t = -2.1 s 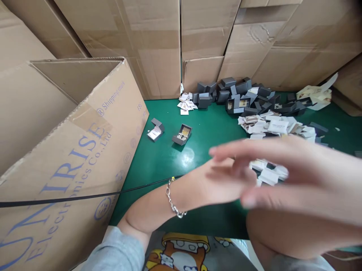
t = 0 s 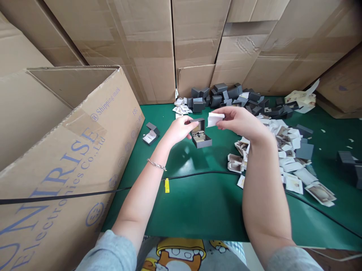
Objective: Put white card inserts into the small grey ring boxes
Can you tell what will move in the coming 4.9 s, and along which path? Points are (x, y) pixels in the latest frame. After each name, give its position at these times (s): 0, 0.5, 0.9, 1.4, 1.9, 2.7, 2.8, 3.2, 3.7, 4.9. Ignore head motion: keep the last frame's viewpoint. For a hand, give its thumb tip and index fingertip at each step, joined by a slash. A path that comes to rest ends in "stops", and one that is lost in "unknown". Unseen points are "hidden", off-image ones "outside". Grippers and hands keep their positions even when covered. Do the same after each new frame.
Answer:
small grey hinged ring box: (200, 134) (198, 134) (195, 131) (192, 130) (191, 130) (192, 125) (193, 124) (193, 122) (197, 125) (204, 129)
white folded card strip: (215, 119) (200, 128) (195, 124) (192, 124) (190, 127) (193, 128) (194, 128) (193, 127) hidden (202, 132)
left hand: (198, 122)/(195, 125) (198, 119)/(193, 126) (195, 114)/(192, 119) (192, 113)/(194, 116) (192, 113)/(193, 115) (190, 125)/(194, 112) (190, 124)/(195, 112) (187, 124)/(195, 109) (194, 124)/(203, 116) (203, 125)/(205, 120)
right hand: (219, 126)/(211, 117) (204, 129)/(201, 131) (205, 124)/(198, 125) (200, 123)/(194, 125) (198, 125)/(192, 128) (201, 131)/(191, 133) (202, 130)/(191, 131) (196, 122)/(199, 127) (196, 129)/(196, 128) (251, 123)/(255, 126)

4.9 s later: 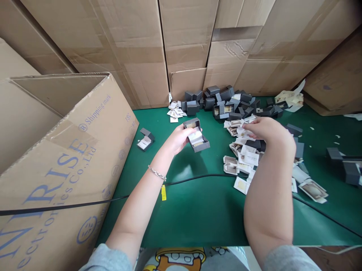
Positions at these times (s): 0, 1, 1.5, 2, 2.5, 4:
small grey hinged ring box: (196, 135) (199, 135) (201, 137) (189, 122) (188, 123) (183, 122)
white folded card strip: (196, 137) (199, 136) (202, 135) (190, 122) hidden (183, 119)
white slotted ring pad insert: hidden (235, 118) (229, 115) (221, 123) (193, 129) (189, 129)
left hand: (196, 130)/(198, 125) (199, 128)/(201, 124) (200, 131)/(208, 125) (187, 116)/(188, 106) (187, 120)/(185, 103) (181, 114)/(184, 108)
right hand: (243, 126)/(247, 129) (233, 122)/(231, 118) (226, 118)/(227, 120) (215, 125)/(215, 120) (195, 122)/(196, 125) (190, 118)/(185, 118)

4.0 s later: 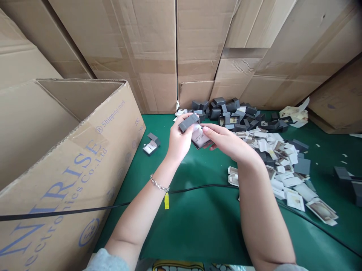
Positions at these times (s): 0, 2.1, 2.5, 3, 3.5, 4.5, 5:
small grey hinged ring box: (195, 131) (205, 145) (204, 145) (203, 140) (203, 140) (204, 140) (212, 136)
white folded card strip: (196, 129) (202, 144) (201, 143) hidden hidden hidden hidden
white slotted ring pad insert: (200, 139) (206, 154) (205, 154) hidden hidden hidden (216, 145)
white tray-shaped lid insert: hidden (233, 136) (223, 136) (210, 138) (204, 138) (206, 137) (212, 129)
left hand: (194, 124)/(197, 119) (207, 135)/(205, 128) (197, 119)/(206, 127) (195, 118)/(203, 121) unknown
right hand: (202, 128)/(196, 127) (232, 142)/(234, 136) (221, 141)/(219, 136) (213, 144)/(209, 129) (208, 139)/(202, 121) (207, 136)/(205, 128) (213, 128)/(217, 125)

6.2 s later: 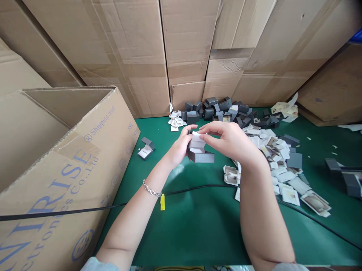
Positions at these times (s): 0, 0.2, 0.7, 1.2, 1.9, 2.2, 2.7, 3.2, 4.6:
small grey hinged ring box: (199, 149) (198, 151) (199, 153) (198, 146) (196, 137) (198, 136) (193, 142) (197, 140) (194, 146)
white slotted ring pad insert: (198, 151) (197, 153) (199, 160) (200, 154) (200, 145) (204, 142) (203, 151) (205, 147) (193, 147)
white tray-shaped lid insert: (197, 140) (197, 142) (198, 146) (203, 145) (192, 130) (194, 131) (187, 136) (192, 135) (192, 138)
right hand: (204, 136)/(199, 138) (203, 137)/(198, 140) (204, 139)/(202, 142) (205, 140)/(205, 144) (195, 126)/(196, 122) (198, 128)/(197, 126) (195, 133)/(192, 127) (196, 130)/(194, 131) (192, 129)/(195, 131)

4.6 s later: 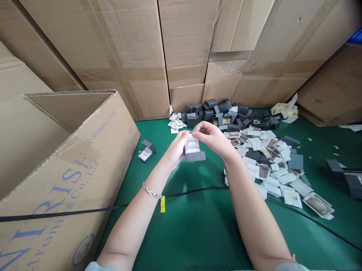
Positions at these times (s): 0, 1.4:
left hand: (188, 130)/(193, 133) (191, 134)/(187, 126)

